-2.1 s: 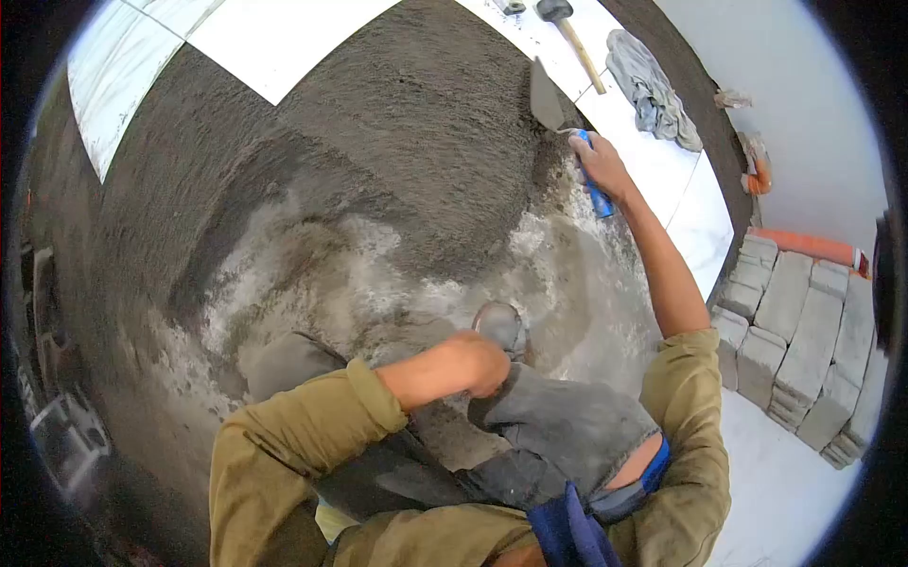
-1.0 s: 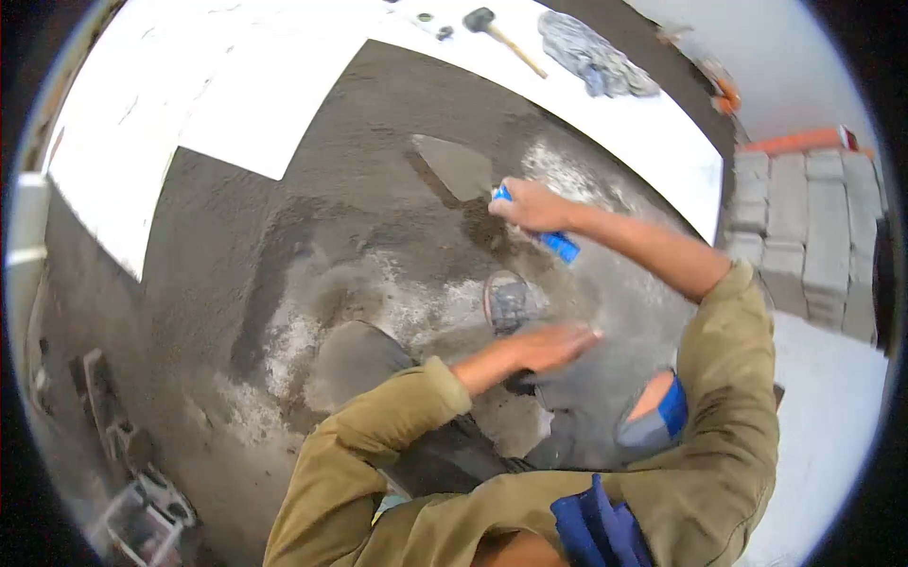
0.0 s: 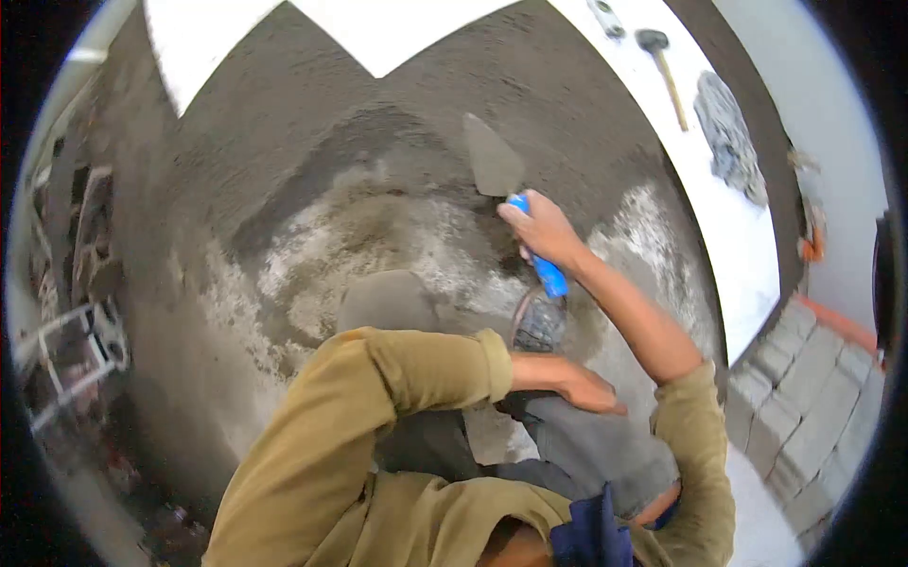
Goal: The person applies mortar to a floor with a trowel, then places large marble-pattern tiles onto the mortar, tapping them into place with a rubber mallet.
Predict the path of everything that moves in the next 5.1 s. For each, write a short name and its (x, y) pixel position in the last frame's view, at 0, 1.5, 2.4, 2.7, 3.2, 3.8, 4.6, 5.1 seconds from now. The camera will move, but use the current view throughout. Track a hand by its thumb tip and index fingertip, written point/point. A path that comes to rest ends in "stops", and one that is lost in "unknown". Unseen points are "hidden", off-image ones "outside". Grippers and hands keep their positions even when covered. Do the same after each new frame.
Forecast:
blue-handled trowel: (511, 197) (653, 176) (521, 126) (504, 127) (449, 100) (439, 110) (568, 115) (536, 71)
left hand: (622, 417)/(608, 416) (606, 402)/(607, 403) (603, 391)/(601, 394) (607, 388)/(600, 394) (603, 391)/(597, 396) (605, 389)/(596, 395) (605, 391)/(598, 394) (600, 385)/(600, 389)
right hand: (502, 208)/(521, 217) (643, 176)/(644, 191) (519, 126)/(523, 145) (509, 137)/(526, 127) (458, 118)/(472, 107) (449, 125)/(463, 114) (574, 134)/(587, 129) (546, 83)/(554, 79)

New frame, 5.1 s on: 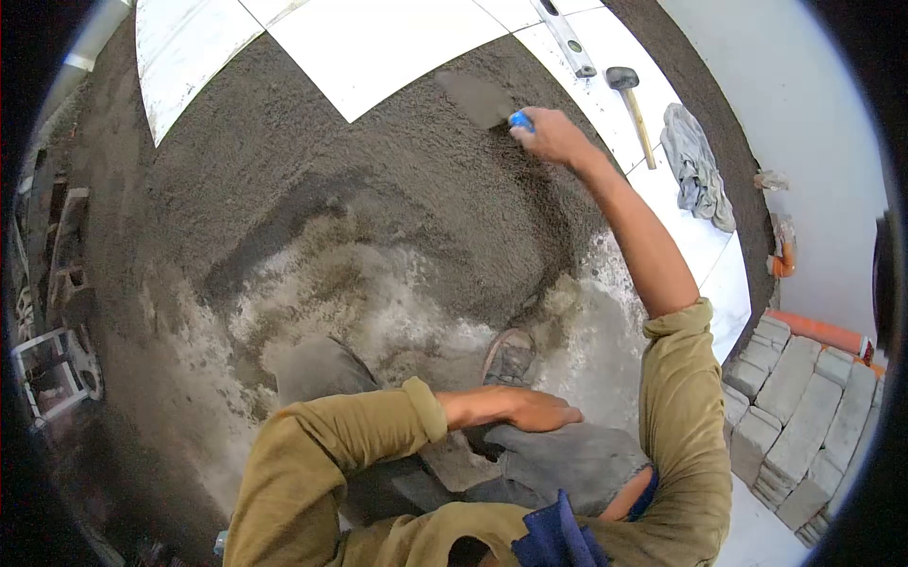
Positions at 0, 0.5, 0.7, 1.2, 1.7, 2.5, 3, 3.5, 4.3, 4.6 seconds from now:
blue-handled trowel: (505, 118) (500, 135) (472, 115) (436, 132) (513, 69) (556, 120) (500, 101) (479, 153) (550, 125) (595, 180)
right hand: (515, 130)/(523, 125) (503, 133)/(498, 146) (475, 112)/(473, 128) (437, 144)/(455, 144) (505, 68)/(514, 82) (541, 115)/(538, 120) (487, 101)/(484, 108) (476, 163)/(479, 168) (536, 117)/(533, 126) (579, 164)/(575, 171)

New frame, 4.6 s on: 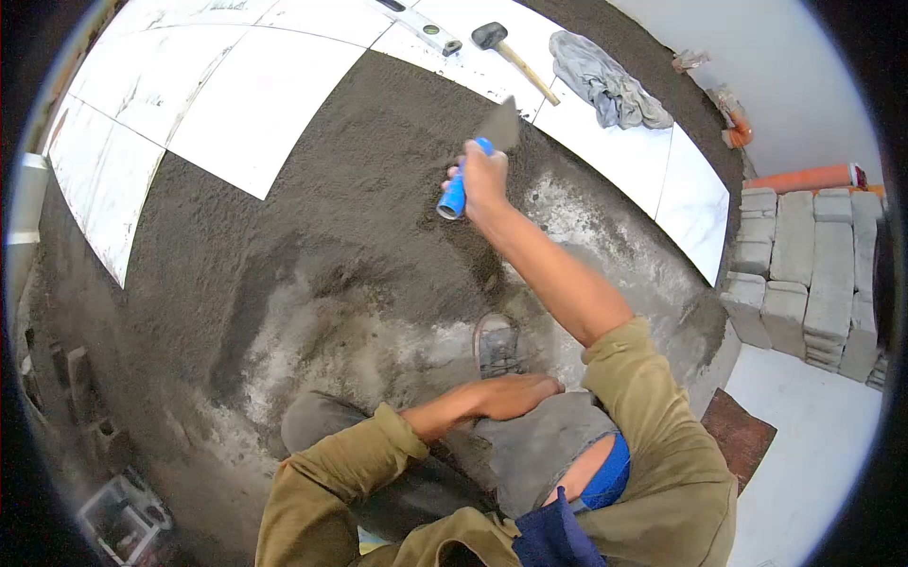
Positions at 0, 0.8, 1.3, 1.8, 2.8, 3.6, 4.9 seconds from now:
blue-handled trowel: (487, 146) (527, 188) (446, 188) (459, 212) (425, 238) (392, 158) (367, 168)
right hand: (464, 139)/(465, 148) (528, 200)/(544, 197) (454, 193)/(471, 185) (466, 221)/(481, 213) (445, 255)/(448, 235) (403, 167)/(412, 150) (353, 178)/(362, 186)

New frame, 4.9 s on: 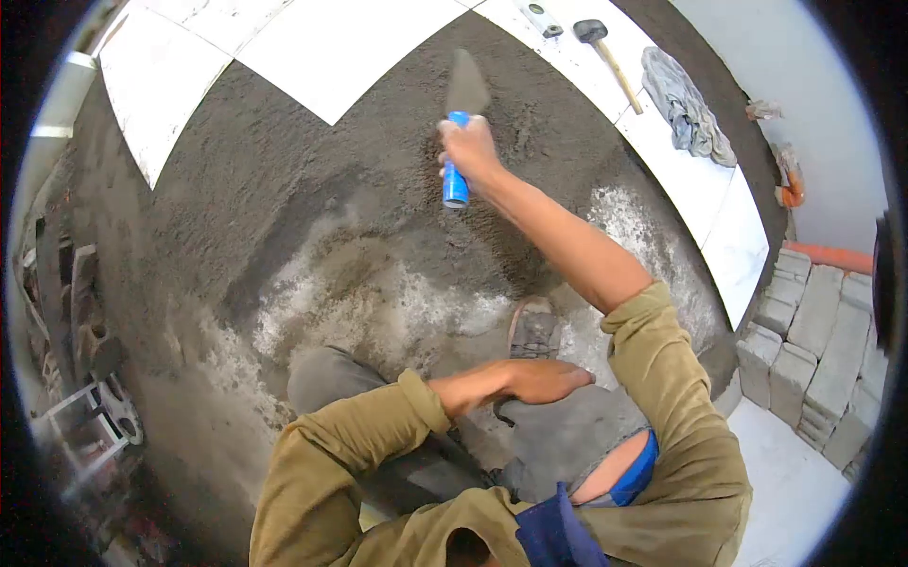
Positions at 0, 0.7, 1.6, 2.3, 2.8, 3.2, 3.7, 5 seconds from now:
blue-handled trowel: (460, 118) (454, 183) (505, 101) (581, 187) (609, 171) (618, 164) (665, 172) (647, 172)
right hand: (442, 123)/(450, 134) (432, 198)/(443, 197) (471, 98)/(473, 107) (568, 205)/(572, 211) (611, 188)/(618, 178) (623, 179)/(631, 166) (667, 183)/(677, 184) (639, 181)/(643, 193)

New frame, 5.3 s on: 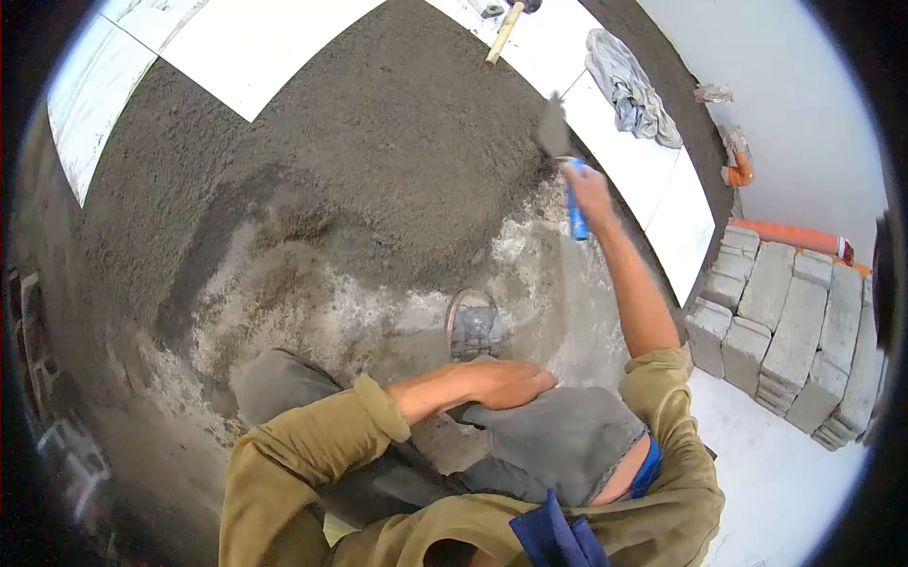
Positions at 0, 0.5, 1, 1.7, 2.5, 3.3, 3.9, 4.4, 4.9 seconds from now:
blue-handled trowel: (565, 159) (588, 248) (596, 255) stops
rubber mallet with wooden handle: (511, 21) (511, 21) (511, 21) (601, 94) hidden hidden (629, 127) stops
left hand: (541, 389)/(539, 391) (548, 383)/(537, 390) (540, 372)/(542, 372) (537, 366)/(541, 367) (471, 347)/(468, 332) (616, 557)/(623, 510) outside outside unknown
right hand: (564, 166)/(565, 178) (585, 252)/(596, 248) (509, 52)/(524, 59) (629, 146)/(629, 141) (272, 214)/(246, 200) (311, 477)/(310, 454) (686, 441)/(662, 417) unknown

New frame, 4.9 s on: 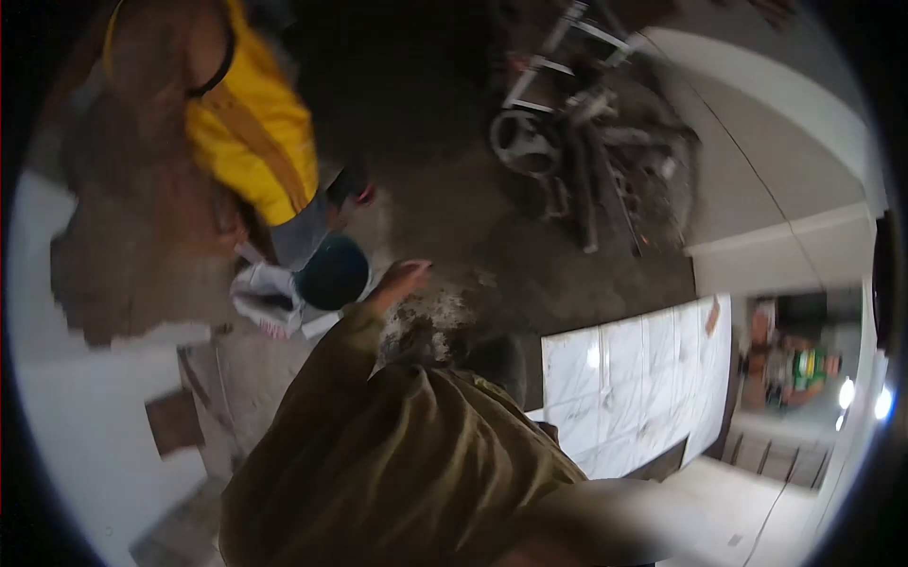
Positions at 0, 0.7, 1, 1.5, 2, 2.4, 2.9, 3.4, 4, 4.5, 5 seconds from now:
left hand: (425, 263)/(427, 266) (455, 368)/(446, 365) (496, 303)/(490, 307) (533, 351)/(531, 350) (547, 297)/(544, 297) (478, 270)/(469, 275) (528, 289)/(518, 291) (531, 275)/(523, 278) (519, 274)/(512, 277) (520, 270)/(512, 270) (510, 265)/(502, 271)
right hand: (541, 410)/(535, 409) (545, 175)/(536, 174) (472, 46)/(448, 52) outside outside outside outside outside outside outside outside

